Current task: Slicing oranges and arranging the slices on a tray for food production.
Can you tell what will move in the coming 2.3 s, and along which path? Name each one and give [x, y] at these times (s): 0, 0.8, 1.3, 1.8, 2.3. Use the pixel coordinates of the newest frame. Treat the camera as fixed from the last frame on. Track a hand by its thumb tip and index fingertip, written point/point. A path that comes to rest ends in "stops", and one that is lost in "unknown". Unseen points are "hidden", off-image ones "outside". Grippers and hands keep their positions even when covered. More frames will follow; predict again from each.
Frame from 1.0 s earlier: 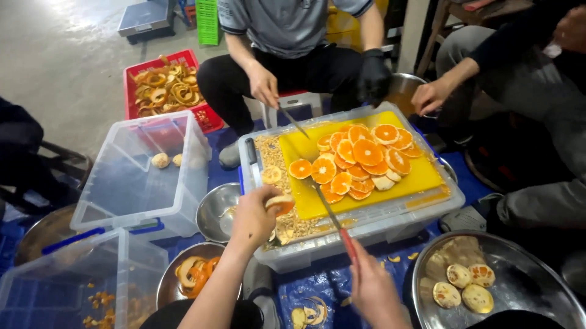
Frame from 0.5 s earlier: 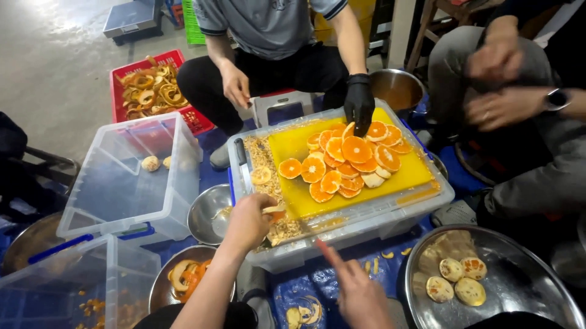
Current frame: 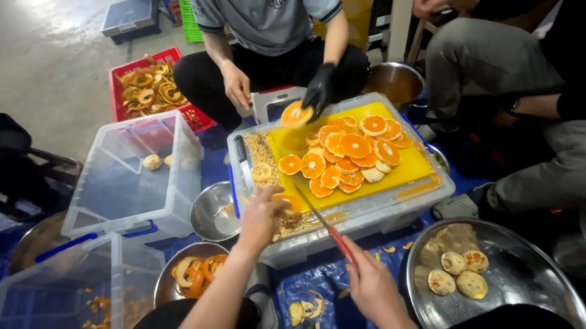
red-handled knife: [328, 228] [330, 235] [345, 194] [331, 195] [357, 186]
round orange slice: [287, 203] [290, 201] [259, 163] [258, 166] [286, 143]
left hand: [281, 209]/[290, 207] [293, 205]/[279, 199] [263, 173]/[263, 166] [260, 169]/[259, 166] [286, 140]/[287, 143]
right hand: [350, 268]/[346, 233] [349, 271]/[346, 251] [377, 227]/[371, 205] [354, 221]/[349, 204] [376, 207]/[372, 192]

